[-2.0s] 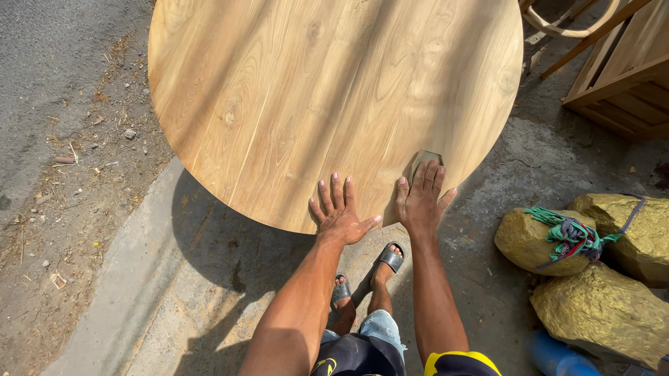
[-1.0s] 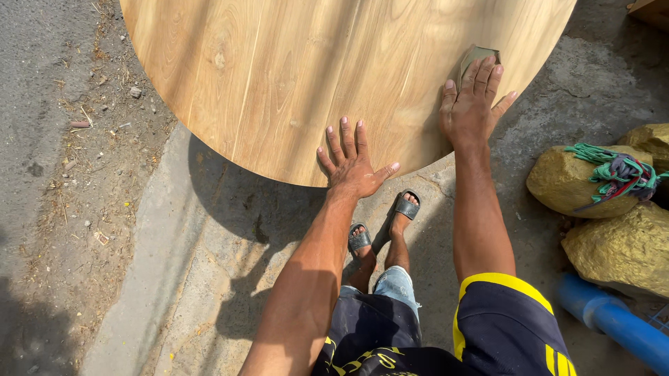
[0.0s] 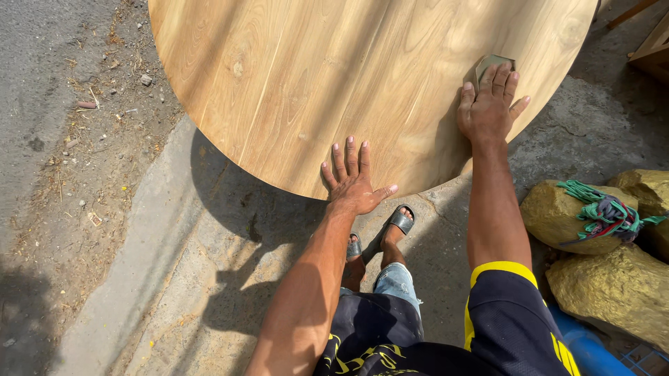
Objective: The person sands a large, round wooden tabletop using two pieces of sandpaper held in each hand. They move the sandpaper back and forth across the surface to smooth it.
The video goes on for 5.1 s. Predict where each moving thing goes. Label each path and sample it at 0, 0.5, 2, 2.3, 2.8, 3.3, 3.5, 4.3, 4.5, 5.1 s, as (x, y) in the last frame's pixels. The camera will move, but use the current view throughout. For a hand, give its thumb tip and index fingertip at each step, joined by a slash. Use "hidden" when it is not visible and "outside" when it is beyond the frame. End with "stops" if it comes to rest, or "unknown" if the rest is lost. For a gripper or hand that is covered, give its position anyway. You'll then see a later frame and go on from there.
folded gray-green sandpaper: (494, 72) (515, 65) (495, 352) (478, 353) (631, 261) (563, 251) (574, 238) (517, 318) (539, 305) (580, 189)
left hand: (397, 192)/(365, 147) (396, 194)/(365, 149) (454, 175)/(427, 139) (543, 115)/(508, 76) (664, 66)/outside (382, 77)/(347, 60) (413, 97)/(369, 84) (387, 72)/(343, 58) (467, 19)/outside (368, 21)/outside
right hand: (467, 88)/(495, 68) (486, 91)/(512, 70) (490, 352)/(490, 357) (518, 335)/(511, 343) (635, 270)/(624, 277) (571, 254)/(568, 262) (577, 239)/(577, 245) (531, 312)/(537, 313) (540, 298)/(551, 297) (570, 203)/(584, 205)

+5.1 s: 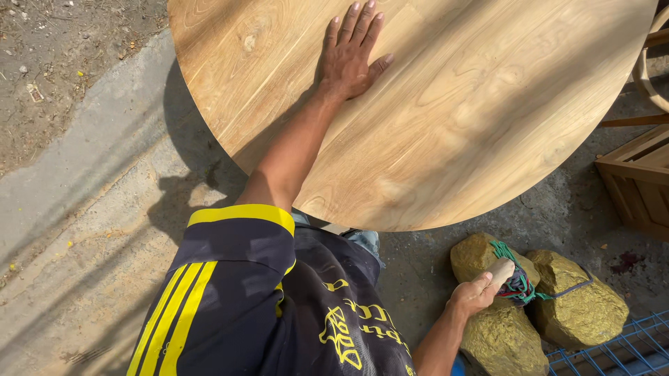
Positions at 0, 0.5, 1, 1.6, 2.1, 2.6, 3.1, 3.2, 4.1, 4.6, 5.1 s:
folded gray-green sandpaper: (501, 272) (310, 150) (347, 70) (307, 111) (309, 107) (310, 83) (324, 60) (319, 70) (358, 45) (380, 31) (389, 28)
blue sandpaper sheet: hidden hidden hidden hidden hidden outside (271, 47) (263, 57) (252, 50) stops
left hand: (392, 64)/(380, 21) (314, 97)/(318, 61) (251, 51)/(234, 9) (260, 58)/(241, 15) (258, 58)/(239, 16) (254, 56)/(236, 13) (249, 70)/(237, 15) (250, 73)/(238, 16) (249, 73)/(237, 17) (251, 70)/(238, 13) (245, 79)/(236, 15)
right hand: (488, 281)/(497, 284) (296, 170)/(312, 150) (314, 91)/(337, 76) (273, 114)/(307, 106) (273, 113)/(306, 104) (272, 81)/(309, 76) (288, 60)/(322, 55) (285, 65)/(320, 62) (316, 43)/(354, 44) (336, 35)/(370, 35) (345, 34)/(379, 32)

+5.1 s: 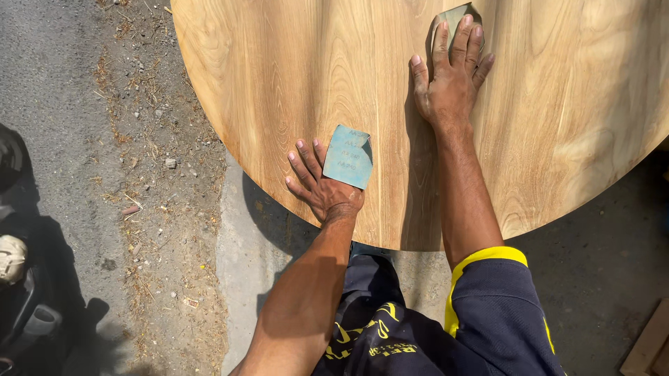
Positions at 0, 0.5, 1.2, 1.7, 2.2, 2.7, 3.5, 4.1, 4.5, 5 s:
folded gray-green sandpaper: (456, 25) (481, 9) (451, 117) (445, 101) (436, 88) (443, 53) (444, 160) (428, 144) (423, 135) (421, 66)
right hand: (415, 72)/(443, 38) (436, 60)/(464, 27) (417, 151)/(440, 119) (409, 142)/(432, 108) (402, 132)/(426, 98) (408, 98)/(429, 63) (414, 187)/(433, 156) (402, 170)/(416, 139) (395, 168)/(413, 134) (391, 114)/(411, 79)

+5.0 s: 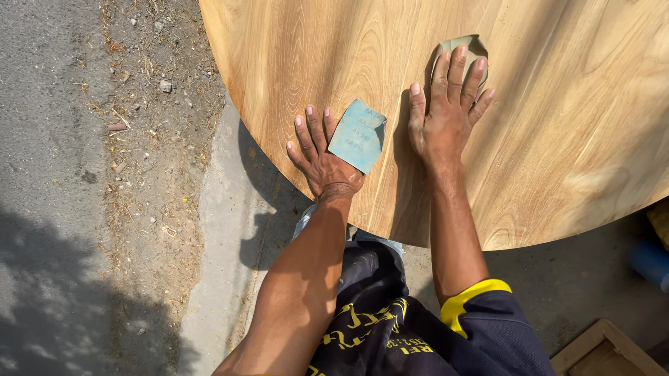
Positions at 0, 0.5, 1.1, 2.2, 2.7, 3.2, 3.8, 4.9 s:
folded gray-green sandpaper: (460, 57) (502, 13) outside outside (450, 105) (407, 183) (384, 182) (374, 130)
blue sandpaper sheet: (358, 136) (358, 141) (358, 141) (356, 140) (358, 142) (364, 128) (324, 76) (324, 76)
left hand: (358, 158)/(326, 119) (357, 171)/(328, 119) (359, 180)/(329, 120) (363, 157)/(328, 118) (360, 156)/(325, 119) (359, 158)/(327, 120) (287, 91)/(250, 64) (294, 91)/(255, 60)
right hand: (413, 103)/(445, 70) (451, 51)/(483, 17) outside (435, 13)/outside (405, 126)/(438, 96) (373, 200)/(402, 175) (354, 193)/(380, 169) (342, 144)/(369, 118)

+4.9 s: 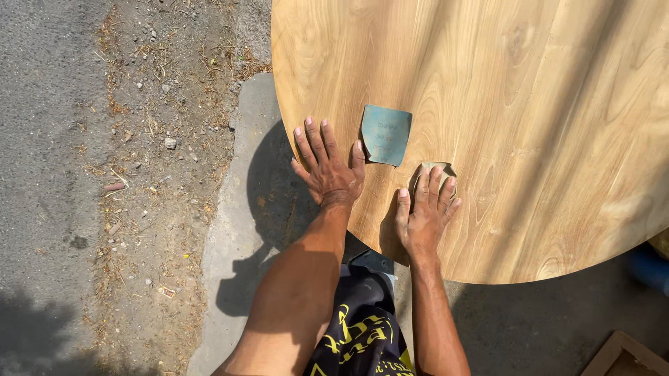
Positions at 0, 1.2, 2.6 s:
folded gray-green sandpaper: (435, 180) (479, 81) hidden
right hand: (404, 194)/(429, 169) (442, 97)/(470, 70) unknown

